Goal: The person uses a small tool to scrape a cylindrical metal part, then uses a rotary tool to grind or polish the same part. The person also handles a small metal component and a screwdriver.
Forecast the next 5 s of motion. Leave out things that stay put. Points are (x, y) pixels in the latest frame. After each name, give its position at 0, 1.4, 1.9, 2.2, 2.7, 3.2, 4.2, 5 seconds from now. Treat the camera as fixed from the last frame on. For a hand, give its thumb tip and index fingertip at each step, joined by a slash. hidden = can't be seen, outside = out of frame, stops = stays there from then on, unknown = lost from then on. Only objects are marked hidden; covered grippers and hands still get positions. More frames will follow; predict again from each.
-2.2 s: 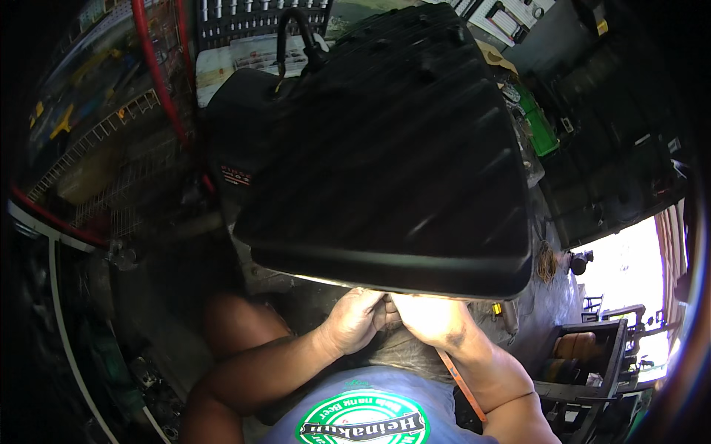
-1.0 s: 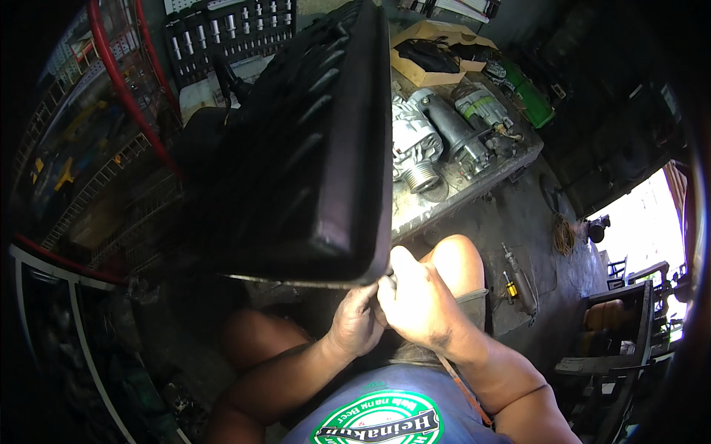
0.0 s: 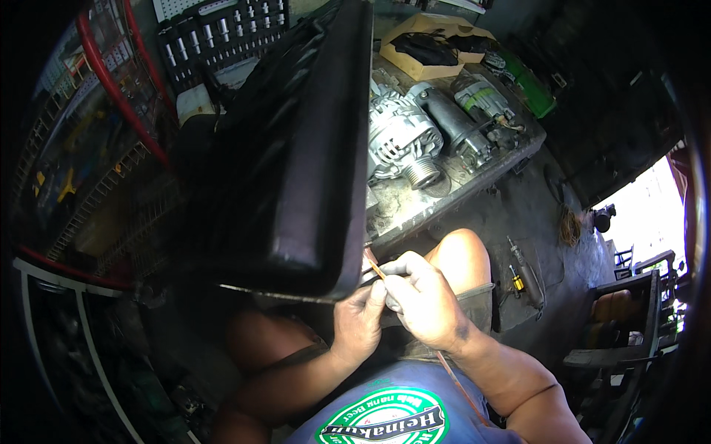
thin orange hacksaw blade scraper: (440, 355) (433, 350) (445, 341) (443, 343) (447, 342) (443, 343) (431, 355) (424, 356)
left hand: (383, 284)/(391, 287) (398, 313)/(369, 261) (343, 292)/(333, 249) (338, 305)/(352, 263) (351, 307)/(358, 271) (349, 288)/(332, 288) (362, 287)/(334, 285) (357, 285)/(330, 285)
right hand: (385, 277)/(379, 274) (386, 269)/(381, 270) (383, 276)/(376, 278) (381, 284)/(375, 283) (403, 299)/(396, 291) (379, 287)/(375, 288) (382, 278)/(381, 280) (378, 277)/(379, 280)

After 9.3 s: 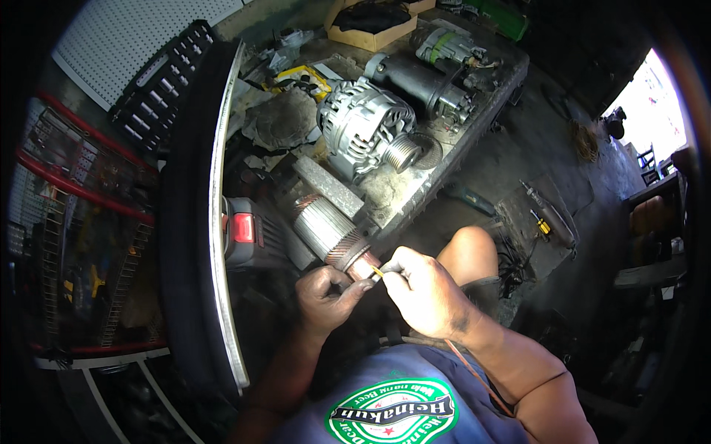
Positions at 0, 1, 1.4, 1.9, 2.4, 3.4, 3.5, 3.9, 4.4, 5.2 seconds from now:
thin orange hacksaw blade scraper: (449, 343) (438, 338) (448, 345) (442, 343) (446, 346) (453, 344) (454, 343) (442, 328) (452, 343) (450, 342)
right hand: (387, 275)/(388, 276) (380, 266)/(384, 269) (387, 272)/(390, 276) (383, 271)/(387, 271) (388, 278)/(391, 280) (389, 278)/(395, 280) (387, 278)/(393, 280) (379, 258)/(383, 263) (385, 273)/(387, 275) (385, 271)/(388, 275)

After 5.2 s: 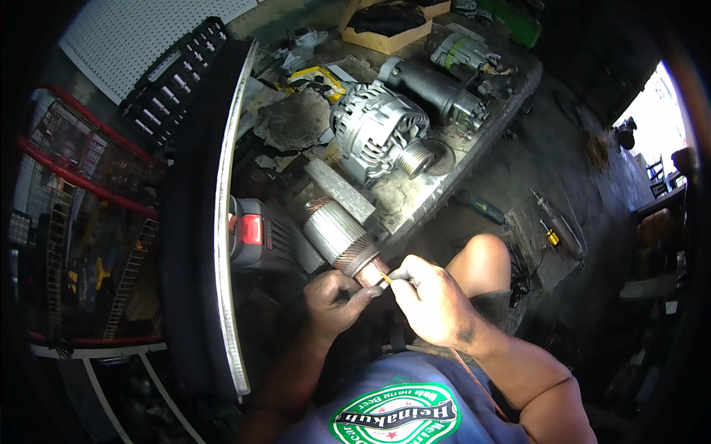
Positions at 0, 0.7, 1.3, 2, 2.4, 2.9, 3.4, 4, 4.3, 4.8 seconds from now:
thin orange hacksaw blade scraper: (454, 352) (451, 351) (445, 348) (440, 346) (455, 352) (452, 351) (446, 347) (457, 352) (457, 346) (451, 348)

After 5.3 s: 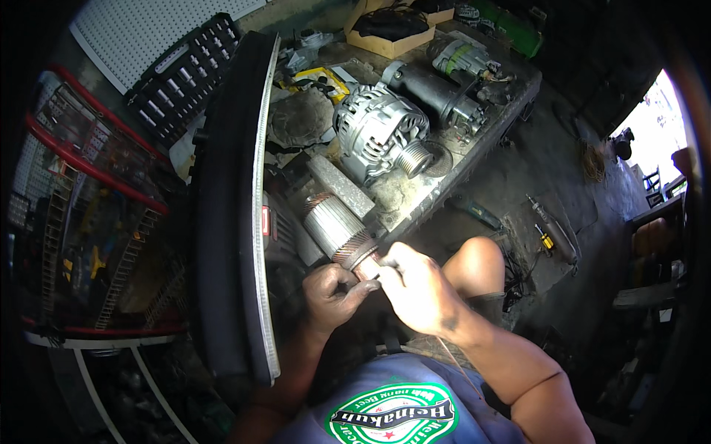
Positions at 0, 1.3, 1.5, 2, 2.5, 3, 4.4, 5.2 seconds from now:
thin orange hacksaw blade scraper: (440, 340) (438, 337) (449, 347) (448, 345) (443, 344) (475, 351) (462, 308) (462, 305)
left hand: (376, 284)/(354, 287) (378, 283)/(353, 286) (375, 280)/(353, 285) (376, 281)/(353, 285) (373, 280)/(351, 285) (368, 283)/(344, 289) (385, 296)/(365, 270) (383, 305)/(369, 271)
right hand: (389, 269)/(392, 274) (390, 268)/(393, 271) (391, 271)/(395, 274) (389, 269)/(395, 273) (387, 272)/(391, 274) (425, 289)/(424, 291) (418, 268)/(417, 269) (418, 274)/(416, 274)

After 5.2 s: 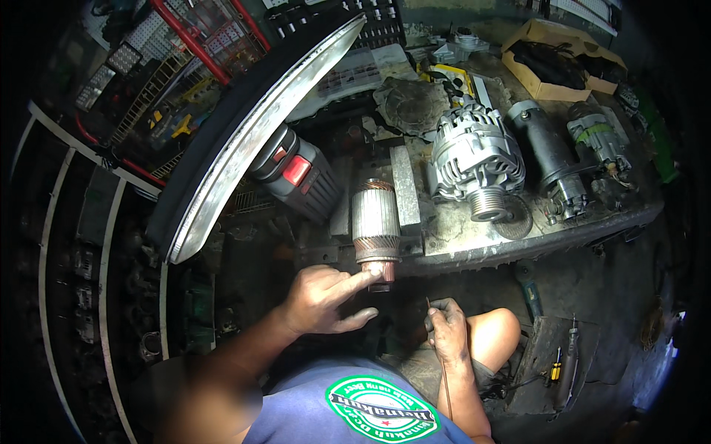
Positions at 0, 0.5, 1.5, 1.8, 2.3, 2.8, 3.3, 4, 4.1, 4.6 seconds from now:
thin orange hacksaw blade scraper: (442, 364) (444, 367) (396, 400) (379, 393) (381, 382) (375, 382) (368, 401) (377, 408) (395, 429) (593, 387)
cylindrical motor armature with copper commutator: (375, 226) (376, 225) (387, 266) (390, 257) (394, 242) (385, 225) hidden hidden hidden (377, 224)
left hand: (371, 310)/(378, 274) (371, 318)/(373, 294) (380, 289)/(379, 249) (383, 286)/(378, 248) (380, 292)/(375, 243) (379, 291)/(374, 242) (383, 292)/(379, 246) (382, 287)/(379, 246) (379, 287)/(377, 245) (370, 295)/(379, 259)
right hand: (431, 308)/(430, 308) (433, 310)/(433, 308) (399, 307)/(400, 305) (384, 298)/(389, 293) (390, 284)/(394, 287) (391, 286)/(393, 290) (389, 297)/(392, 297) (394, 311)/(402, 308) (420, 337)/(432, 331) (597, 356)/(598, 353)

